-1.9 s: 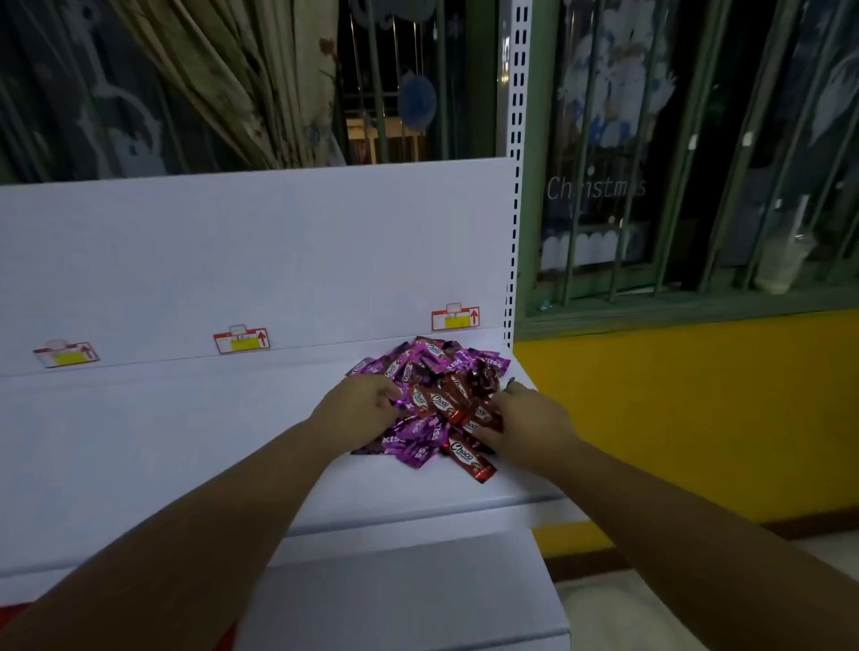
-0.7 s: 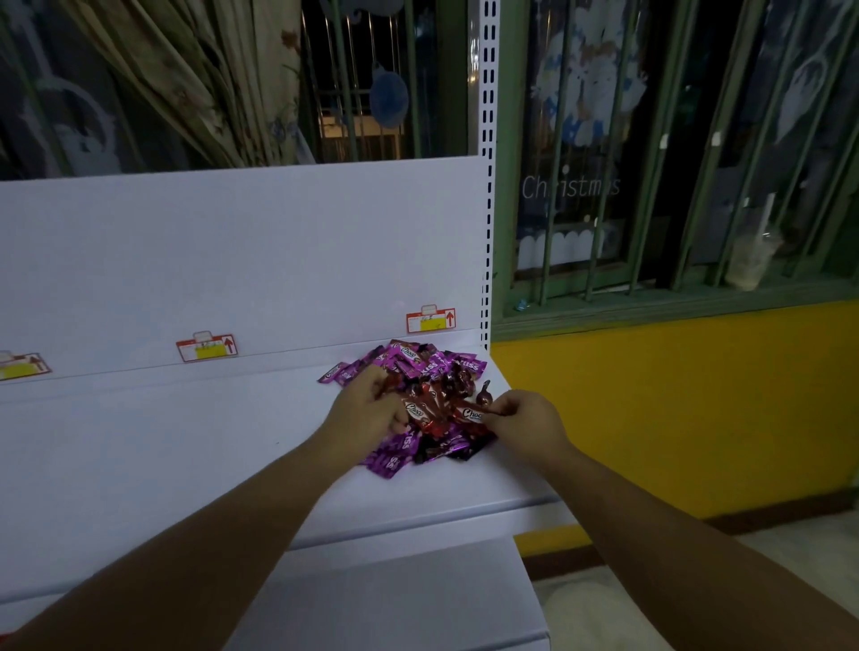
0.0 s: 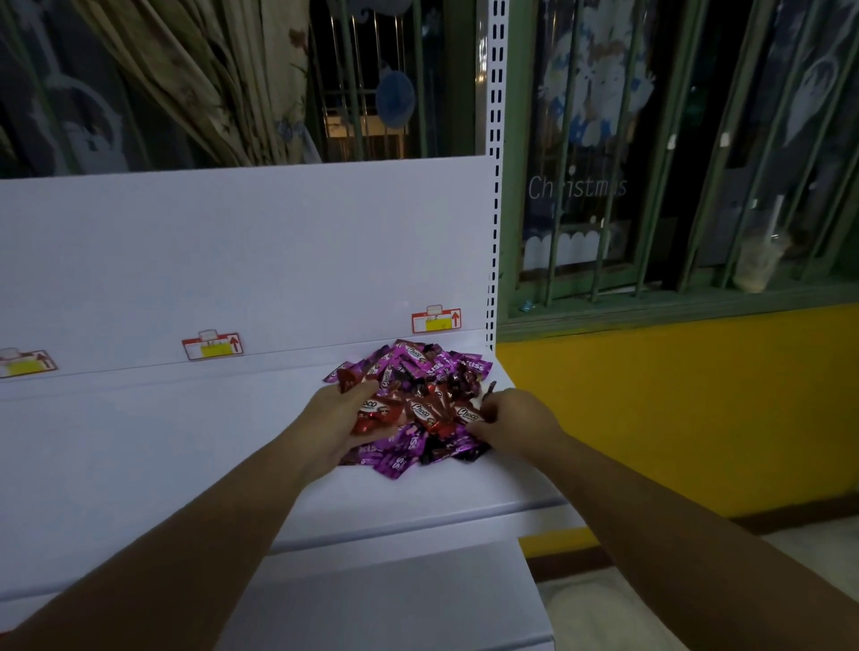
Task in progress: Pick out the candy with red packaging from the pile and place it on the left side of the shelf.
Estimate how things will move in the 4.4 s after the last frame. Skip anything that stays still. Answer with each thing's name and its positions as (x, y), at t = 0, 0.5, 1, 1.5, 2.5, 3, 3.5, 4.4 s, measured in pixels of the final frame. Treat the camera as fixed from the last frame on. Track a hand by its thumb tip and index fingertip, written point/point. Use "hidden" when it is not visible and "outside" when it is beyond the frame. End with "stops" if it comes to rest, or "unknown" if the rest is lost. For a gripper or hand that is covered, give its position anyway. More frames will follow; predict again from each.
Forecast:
bunch of red-wrapped candy bars: (372, 409) (351, 414) (341, 438) (369, 420) (417, 389) (434, 399) (332, 362) outside
bunch of red-wrapped candy bars: (468, 413) (476, 406) (453, 382) (433, 399) (506, 392) (535, 404) (518, 374) (110, 502)
left hand: (382, 382)/(391, 394) (367, 388)/(369, 395) (365, 394)/(369, 397) (400, 403)/(378, 407) (416, 393)/(427, 387) (434, 406)/(431, 398) (332, 376)/(341, 376) outside
right hand: (468, 421)/(482, 423) (480, 416)/(484, 412) (459, 393)/(455, 404) (426, 411)/(445, 414) (489, 388)/(487, 386) (532, 413)/(526, 409) (491, 403)/(511, 394) (104, 509)/(121, 501)

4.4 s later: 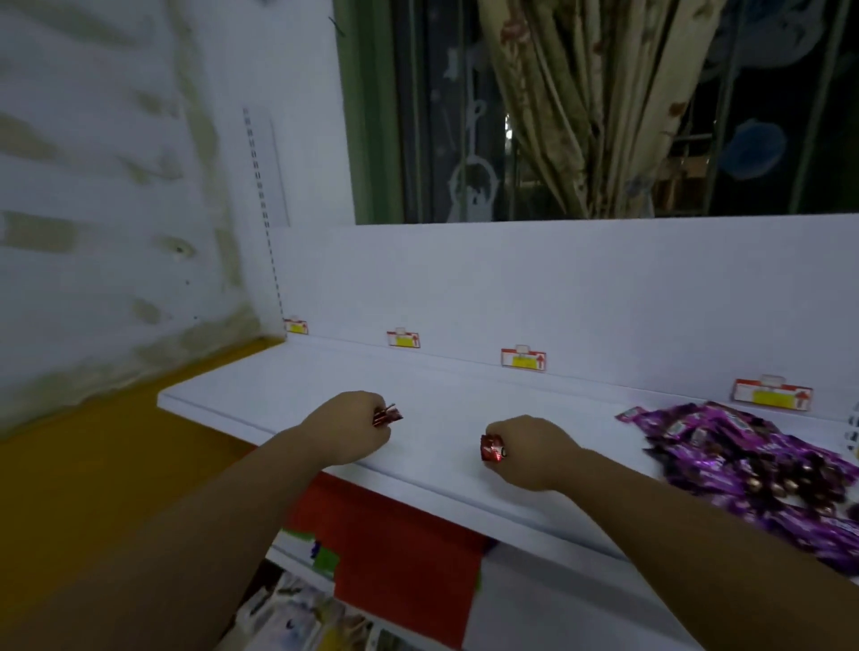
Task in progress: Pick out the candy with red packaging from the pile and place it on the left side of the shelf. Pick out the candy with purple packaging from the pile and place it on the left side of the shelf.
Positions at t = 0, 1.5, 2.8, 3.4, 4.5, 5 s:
bunch of red-wrapped candy bars: (387, 416) (296, 355) (278, 348) (279, 350) hidden hidden
bunch of red-wrapped candy bars: (493, 448) (352, 362) (301, 340) (286, 352) hidden hidden
left hand: (386, 423)/(377, 429) (304, 356)/(293, 362) (291, 336)/(289, 340) (297, 327)/(311, 326) (437, 413)/(468, 401) (610, 413)/(601, 414)
right hand: (484, 452)/(490, 451) (353, 370)/(359, 368) (295, 344)/(310, 340) (301, 356)/(323, 347) (419, 485)/(459, 459) (596, 491)/(639, 464)

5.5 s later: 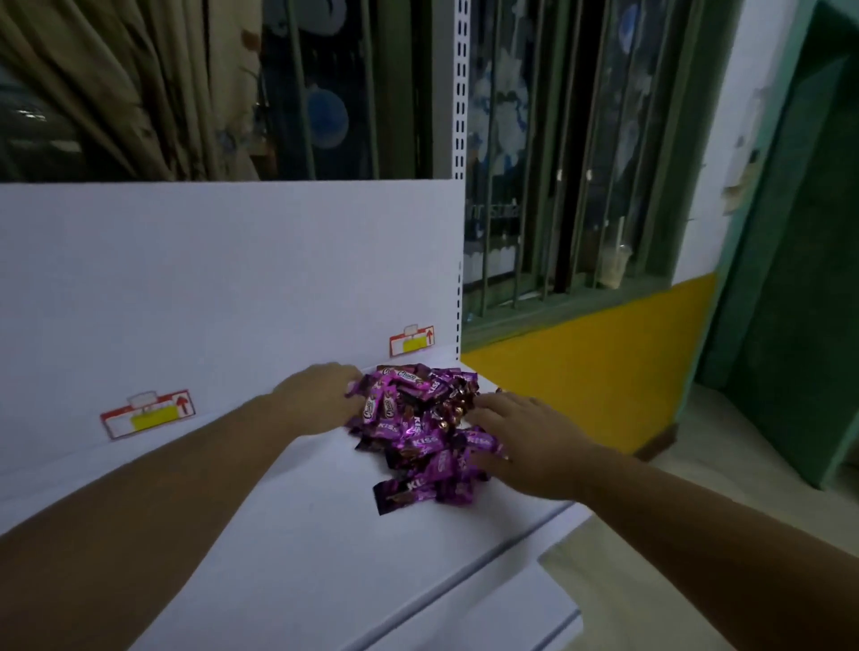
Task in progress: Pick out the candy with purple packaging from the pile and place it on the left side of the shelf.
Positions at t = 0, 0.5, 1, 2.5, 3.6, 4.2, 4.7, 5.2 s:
bunch of slim pink-purple candy bars: (372, 400) (371, 396) (379, 386) (352, 364) (302, 394) (283, 441) (318, 439) (324, 451)
bunch of slim pink-purple candy bars: hidden (442, 374) (401, 372) (413, 334) (389, 362) (394, 340) (412, 367) (394, 353)
left hand: (365, 395)/(362, 383) (371, 401)/(356, 401) (397, 392)/(372, 392) (357, 369)/(359, 368) (302, 394)/(320, 378) (289, 420)/(297, 419) (298, 431)/(323, 435) (349, 446)/(325, 434)
right hand: (465, 447)/(455, 404) (445, 375)/(433, 351) (394, 374)/(395, 355) (405, 333)/(400, 337) (382, 368)/(398, 369) (395, 329)/(400, 339) (397, 394)/(428, 373) (383, 344)/(392, 355)

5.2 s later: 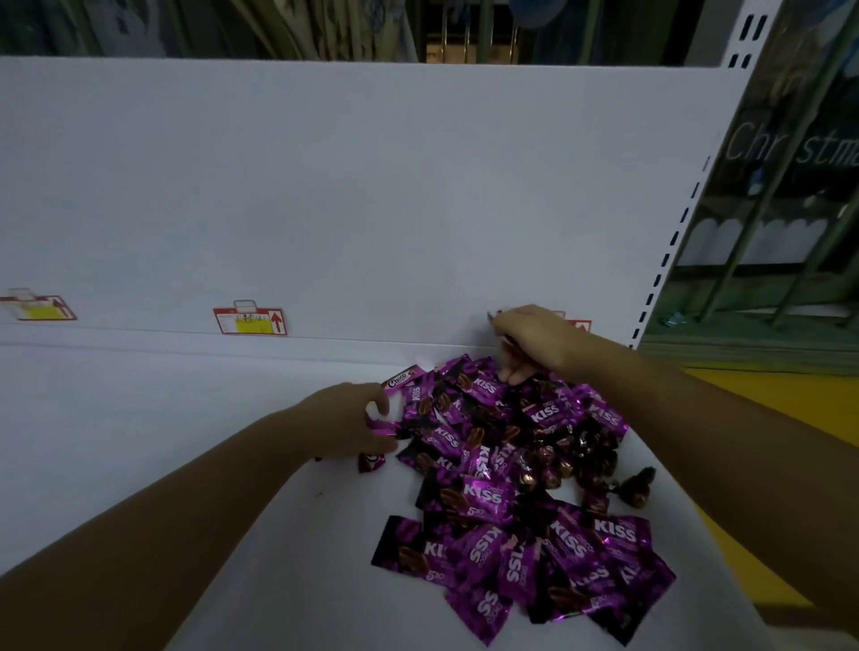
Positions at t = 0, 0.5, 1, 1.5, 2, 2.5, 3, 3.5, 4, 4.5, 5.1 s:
bunch of slim pink-purple candy bars: (374, 432) (342, 449) (321, 388) (372, 423) (412, 350) (422, 387) (422, 348) (453, 351) (454, 340) (275, 394) outside
bunch of slim pink-purple candy bars: (505, 346) (396, 377) (416, 336) (565, 338) (610, 352) (564, 384) (624, 345) (633, 358) (619, 365) (466, 406) (87, 491)
left hand: (401, 441)/(387, 412) (370, 441)/(344, 373) (320, 392)/(323, 391) (391, 438)/(362, 427) (420, 375)/(432, 355) (421, 397)/(442, 390) (429, 368)/(430, 360) (473, 373)/(467, 368) (476, 368)/(468, 352) (298, 411)/(285, 404) outside
right hand: (494, 329)/(499, 349) (401, 379)/(410, 375) (411, 335)/(422, 341) (550, 337)/(536, 349) (576, 372)/(584, 379) (536, 403)/(541, 373) (589, 357)/(589, 358) (595, 359)/(636, 380) (582, 387)/(616, 387) (448, 415)/(468, 419) (56, 549)/(72, 492)

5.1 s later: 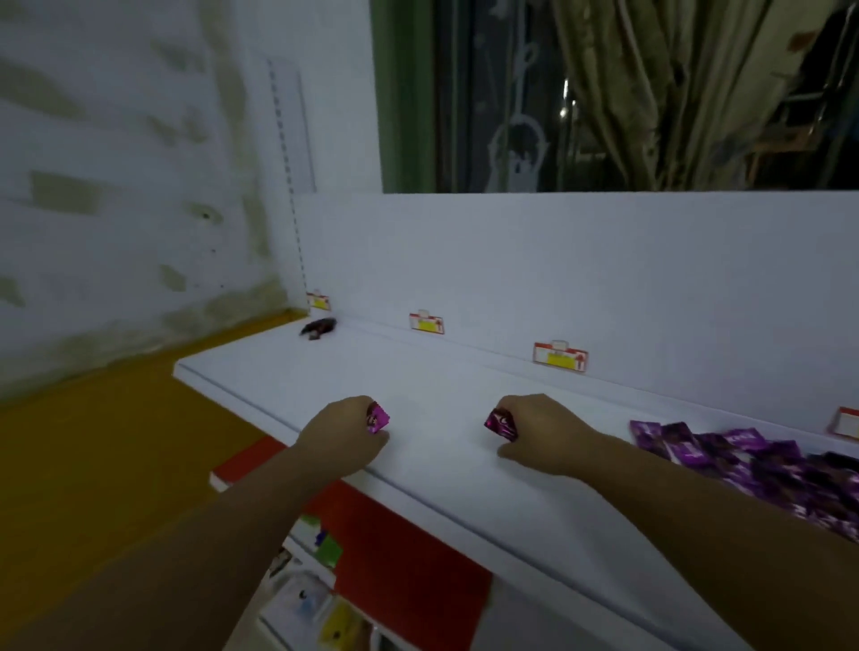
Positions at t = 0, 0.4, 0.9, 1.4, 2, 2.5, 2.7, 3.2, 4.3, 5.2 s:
bunch of slim pink-purple candy bars: (377, 417) (260, 381) (301, 358) (364, 332) (384, 344) (385, 354) stops
bunch of slim pink-purple candy bars: (501, 423) (375, 393) (392, 354) (430, 342) (410, 354) stops
bunch of purple KISS candy packets: (780, 591) (780, 591) (780, 591) (780, 591) (780, 591) (780, 591) (780, 591) (780, 591) (800, 584) (771, 575)
left hand: (388, 425)/(374, 424) (281, 384)/(261, 393) (316, 362)/(298, 364) (375, 336)/(359, 340) (403, 313)/(399, 335) (421, 335)/(442, 328) (443, 349)/(467, 342) (529, 446)/(562, 432) (809, 582)/(805, 531) (775, 569)/(777, 547)
right hand: (493, 445)/(496, 420) (360, 406)/(373, 392) (374, 358)/(391, 361) (420, 338)/(423, 352) (410, 329)/(416, 345) (431, 361)/(457, 354) (441, 388)/(473, 380) (554, 561)/(608, 530) outside outside

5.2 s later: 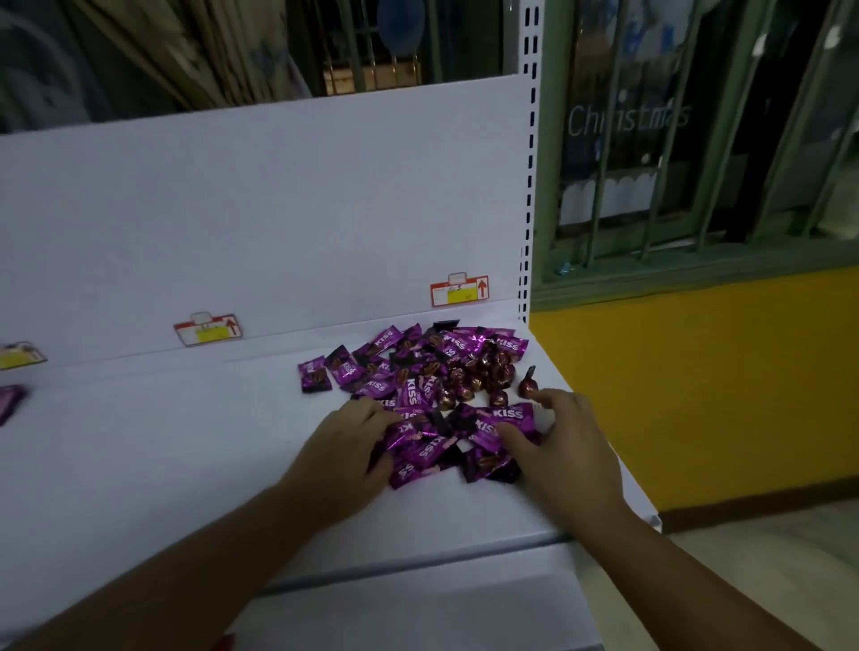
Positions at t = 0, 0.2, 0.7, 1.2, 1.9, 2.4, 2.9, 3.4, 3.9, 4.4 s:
bunch of purple KISS candy packets: (409, 444) (402, 444) (330, 412) (342, 447) (351, 406) (474, 437) (475, 471) (430, 420) (259, 443) (73, 461)
bunch of purple KISS candy packets: (494, 436) (493, 439) (417, 455) (387, 470) (391, 445) (541, 427) (536, 443) (530, 426) (361, 417) (206, 431)
left hand: (391, 448)/(400, 424) (379, 444)/(389, 419) (356, 404)/(346, 405) (374, 467)/(356, 450) (362, 427)/(379, 403) (501, 467)/(492, 428) (475, 474)/(465, 458) (430, 419)/(435, 409) (256, 445)/(262, 431) (98, 457)/(107, 437)
right hand: (498, 417)/(531, 386) (511, 417)/(531, 397) (434, 439)/(408, 404) (400, 465)/(402, 454) (394, 453)/(389, 420) (509, 462)/(526, 421) (527, 463)/(506, 430) (547, 437)/(525, 423) (364, 414)/(354, 412) (211, 449)/(209, 433)

